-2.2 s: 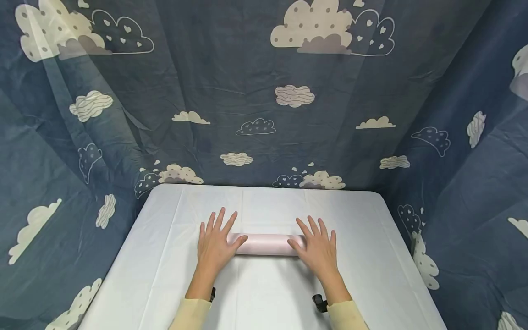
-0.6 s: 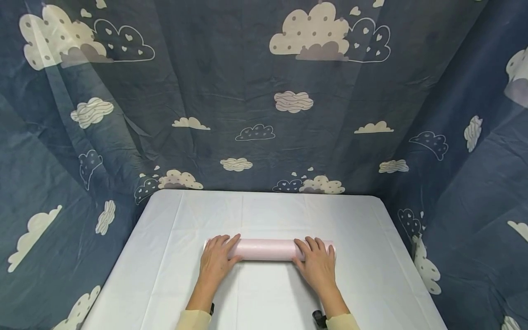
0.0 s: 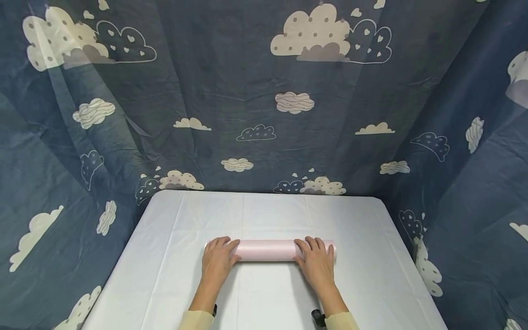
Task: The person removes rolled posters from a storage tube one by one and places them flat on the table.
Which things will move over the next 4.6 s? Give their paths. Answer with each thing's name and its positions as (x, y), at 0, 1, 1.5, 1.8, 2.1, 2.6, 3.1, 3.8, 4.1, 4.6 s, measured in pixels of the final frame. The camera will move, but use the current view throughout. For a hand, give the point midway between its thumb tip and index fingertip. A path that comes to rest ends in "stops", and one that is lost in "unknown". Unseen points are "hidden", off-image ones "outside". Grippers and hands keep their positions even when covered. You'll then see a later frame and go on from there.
pink storage tube: (271, 250) (271, 245) (272, 243) (271, 242) (272, 242) (272, 242) (277, 242) (284, 241) (288, 241) (293, 240)
left hand: (248, 247) (250, 248) (251, 247) (252, 247) (252, 247) (252, 247) (257, 246) (266, 246) (270, 244) (274, 244)
right hand: (303, 248) (302, 239) (302, 235) (301, 233) (301, 234) (301, 234) (300, 230) (298, 232) (296, 234) (293, 237)

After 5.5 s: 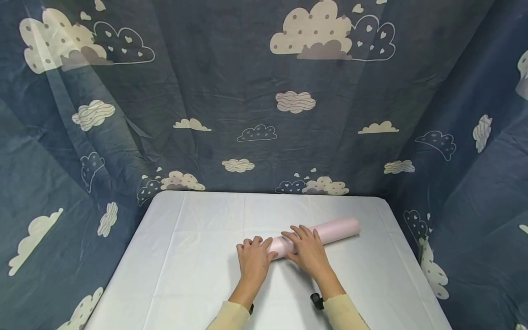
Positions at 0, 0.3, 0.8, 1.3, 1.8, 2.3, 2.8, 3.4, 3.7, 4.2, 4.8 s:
left hand: (282, 244) (284, 244) (285, 245) (283, 244) (270, 244) (255, 248) (251, 250) stops

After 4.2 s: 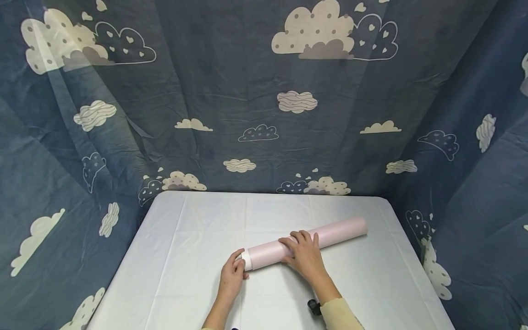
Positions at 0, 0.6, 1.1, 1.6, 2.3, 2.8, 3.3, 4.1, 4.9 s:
pink storage tube: (309, 242) (313, 241) (315, 240) (319, 241) (323, 239) (326, 238) (328, 238) (332, 236) (333, 236)
left hand: (251, 253) (250, 253) (249, 253) (248, 254) (247, 254) (246, 255) (243, 255) (240, 256) (237, 257)
right hand: (288, 247) (293, 246) (295, 246) (299, 246) (304, 244) (307, 243) (309, 242) (312, 241) (314, 241)

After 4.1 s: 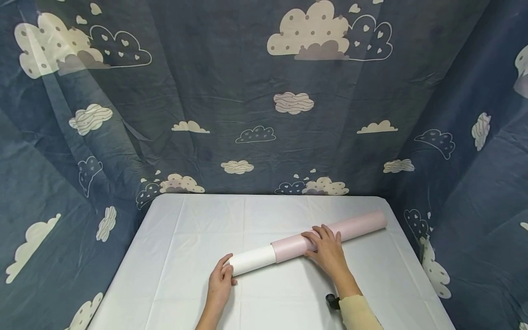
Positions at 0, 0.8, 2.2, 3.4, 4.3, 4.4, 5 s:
left hand: (239, 258) (236, 259) (231, 259) (224, 258) (221, 259) (220, 259) (215, 260)

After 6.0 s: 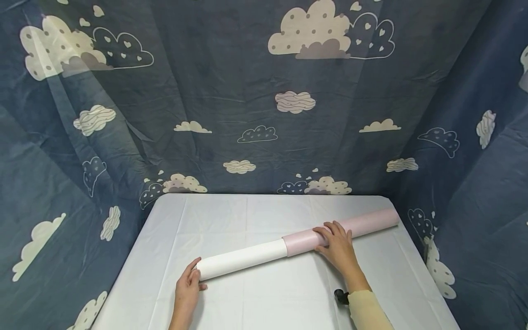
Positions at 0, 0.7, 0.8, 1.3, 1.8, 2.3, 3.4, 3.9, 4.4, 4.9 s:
pink storage tube: (342, 232) (342, 232) (342, 232) (342, 232) (342, 232) (341, 232) (344, 233) (349, 239) (349, 252) (348, 259)
white rolled poster: (240, 259) (234, 261) (233, 261) (230, 262) (224, 261) (218, 260) stops
left hand: (207, 262) (194, 265) (192, 266) (188, 267) (175, 266) (163, 261) (167, 256) stops

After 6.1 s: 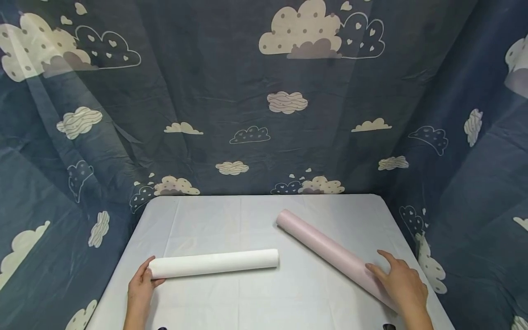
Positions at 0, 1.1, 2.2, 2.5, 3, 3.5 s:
pink storage tube: (343, 258) (342, 257) (320, 231) (314, 225) (301, 218) (281, 213)
white rolled poster: (213, 264) (214, 264) (237, 268) (242, 268) (253, 268) (263, 267)
left hand: (160, 261) (160, 261) (183, 256) (188, 256) (198, 255) (208, 255)
right hand: (378, 256) (378, 278) (361, 243) (353, 235) (341, 224) (322, 216)

